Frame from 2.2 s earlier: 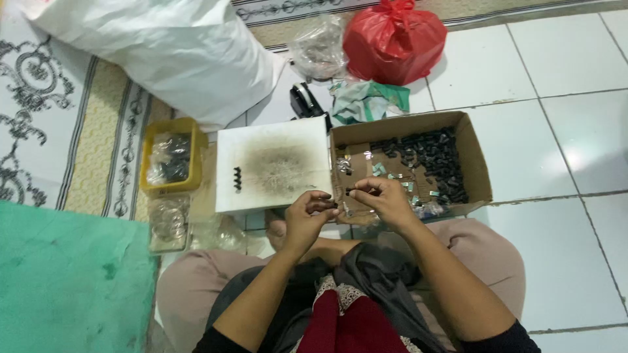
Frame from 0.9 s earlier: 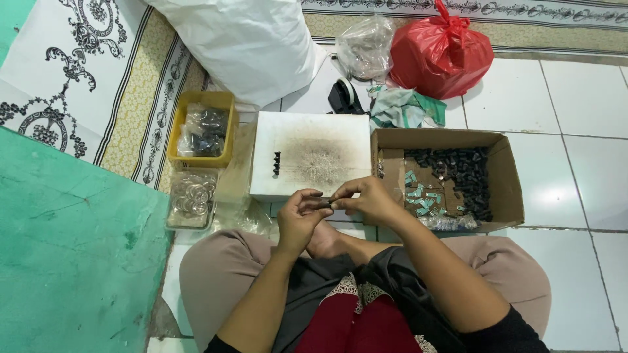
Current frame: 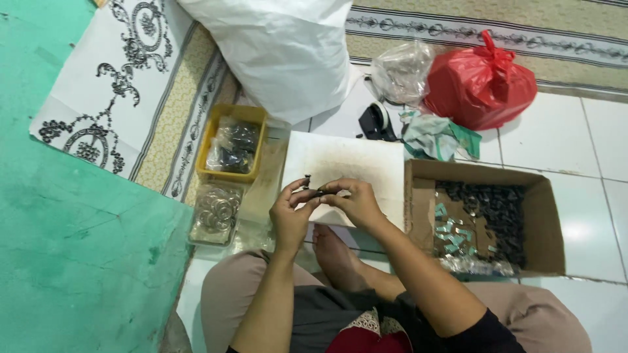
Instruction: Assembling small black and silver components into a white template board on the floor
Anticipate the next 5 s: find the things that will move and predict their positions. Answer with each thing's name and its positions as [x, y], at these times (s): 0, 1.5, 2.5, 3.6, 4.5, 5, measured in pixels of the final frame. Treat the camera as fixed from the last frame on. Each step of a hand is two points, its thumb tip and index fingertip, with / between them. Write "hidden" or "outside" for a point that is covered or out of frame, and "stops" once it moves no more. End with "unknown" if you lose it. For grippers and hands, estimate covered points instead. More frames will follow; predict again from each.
small black plastic component: hidden hidden hidden [397, 230] [361, 248] [351, 238]
left hand: [320, 201]/[306, 181] [310, 188]/[312, 177] [451, 213]/[460, 208] [397, 228]/[393, 221] [352, 241]/[351, 239] [347, 236]/[346, 232]
right hand: [322, 198]/[324, 187] [439, 191]/[438, 185] [476, 211]/[473, 211] [436, 225]/[437, 216] [369, 252]/[373, 248] [358, 241]/[359, 237]

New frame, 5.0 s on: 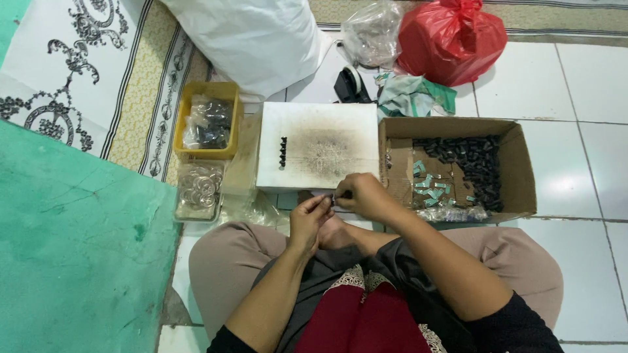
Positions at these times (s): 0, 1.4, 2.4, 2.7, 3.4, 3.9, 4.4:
small black plastic component: [332, 199] [297, 166] [287, 166] stops
small black plastic component: hidden hidden hidden hidden hidden [461, 161] [445, 163]
left hand: [328, 198]/[328, 195] [286, 179]/[284, 175] [314, 183]/[309, 174] [375, 199]/[373, 187] [441, 176]/[446, 170] [440, 159]/[442, 157] [440, 168]/[444, 162]
right hand: [337, 200]/[338, 196] [299, 168]/[299, 161] [378, 174]/[380, 167] [481, 171]/[485, 167] [467, 165]/[465, 160] [463, 165]/[460, 159] [450, 163]/[450, 161]

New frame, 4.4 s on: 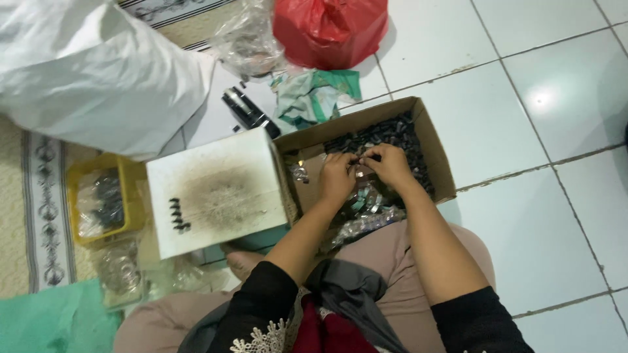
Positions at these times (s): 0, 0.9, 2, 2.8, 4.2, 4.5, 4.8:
small black plastic component: [358, 161] [271, 279] [237, 284] [192, 219] hidden [189, 224] [189, 224]
left hand: [354, 168]/[356, 161] [273, 285]/[268, 275] [245, 283]/[242, 270] [141, 230]/[138, 220] [151, 226]/[141, 218] [225, 231]/[222, 219] [298, 217]/[299, 210]
right hand: [363, 160]/[363, 156] [272, 284]/[271, 278] [225, 300]/[224, 295] [192, 218]/[191, 214] [232, 214]/[226, 205] [344, 179]/[342, 170] [378, 170]/[376, 164]

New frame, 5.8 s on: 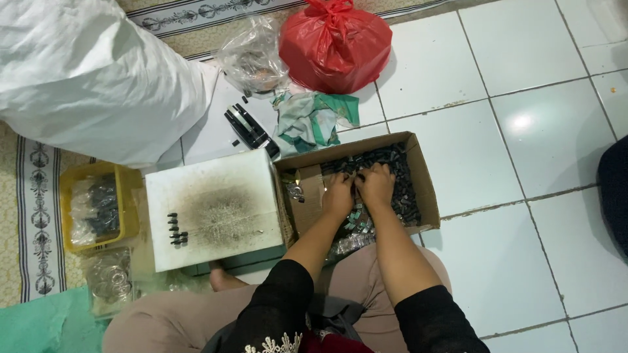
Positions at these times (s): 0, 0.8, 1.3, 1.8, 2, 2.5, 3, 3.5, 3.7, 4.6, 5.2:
small black plastic component: hidden [309, 236] [251, 251] [214, 253] [190, 249] [172, 248] [162, 243] [144, 226] [151, 226] [179, 228] [177, 229]
left hand: [349, 191]/[352, 180] [315, 240]/[318, 227] [252, 260]/[249, 250] [214, 260]/[208, 253] [190, 256]/[184, 246] [179, 253]/[173, 243] [168, 246]/[159, 239] [147, 233]/[137, 223] [155, 232]/[144, 215] [152, 224]/[138, 211] [181, 233]/[174, 218]
right hand: [359, 178]/[360, 175] [358, 192]/[361, 184] [254, 254]/[257, 245] [215, 256]/[215, 249] [196, 252]/[194, 248] [168, 247]/[165, 248] [156, 248]/[154, 242] [140, 232]/[140, 223] [148, 231]/[145, 225] [185, 228]/[180, 221] [329, 207]/[325, 197]

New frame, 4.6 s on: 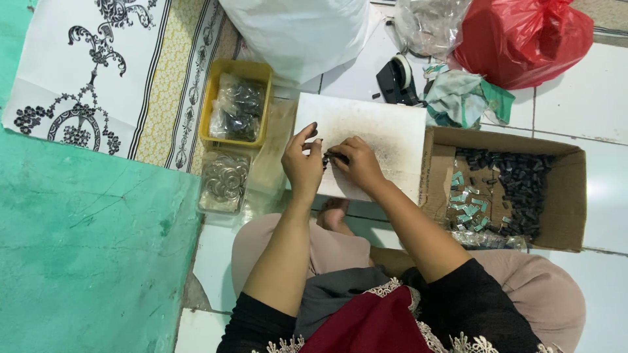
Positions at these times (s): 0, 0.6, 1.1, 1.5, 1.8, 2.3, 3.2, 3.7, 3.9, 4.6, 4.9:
small black plastic component: hidden hidden hidden hidden hidden [478, 183] [424, 235] [409, 240] [397, 220] [335, 149] [325, 146]
left hand: [317, 142]/[313, 125] [355, 161]/[360, 144] [470, 199]/[476, 196] [468, 182]/[459, 178] [472, 185]/[466, 180] [480, 190]/[476, 179] [422, 244]/[421, 231] [409, 248]/[404, 234] [395, 230]/[391, 218] [309, 141]/[308, 130] [304, 136]/[308, 125]
right hand: [334, 159]/[332, 151] [478, 192]/[475, 181] [485, 184]/[483, 178] [476, 183]/[476, 180] [478, 182]/[479, 179] [494, 186]/[492, 183] [440, 249]/[439, 241] [422, 256]/[420, 247] [406, 233]/[407, 227] [340, 153]/[341, 146] [331, 148]/[330, 142]

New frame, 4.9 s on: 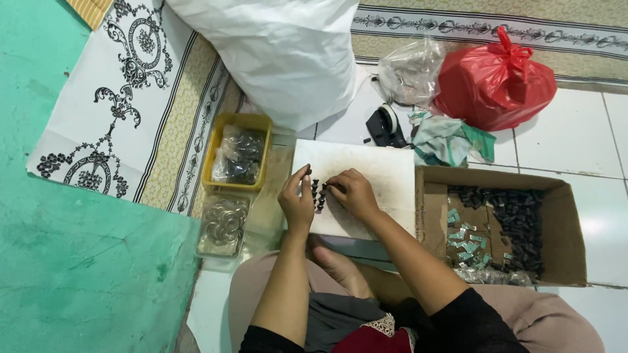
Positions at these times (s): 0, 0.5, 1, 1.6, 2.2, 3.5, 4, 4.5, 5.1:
small black plastic component: hidden hidden hidden hidden [478, 206] [403, 264] [386, 254] [380, 246] [359, 226]
left hand: [305, 177]/[308, 166] [308, 177]/[312, 166] [316, 179]/[313, 165] [454, 229]/[459, 224] [462, 207]/[464, 204] [400, 269]/[397, 258] [377, 255]/[376, 246] [375, 248]/[373, 240] [356, 229]/[352, 221]
right hand: [330, 187]/[329, 182] [331, 188]/[328, 182] [413, 200]/[411, 190] [487, 218]/[487, 211] [483, 212]/[478, 201] [410, 268]/[408, 262] [403, 259]/[403, 256] [391, 250]/[390, 247] [369, 229]/[367, 225]

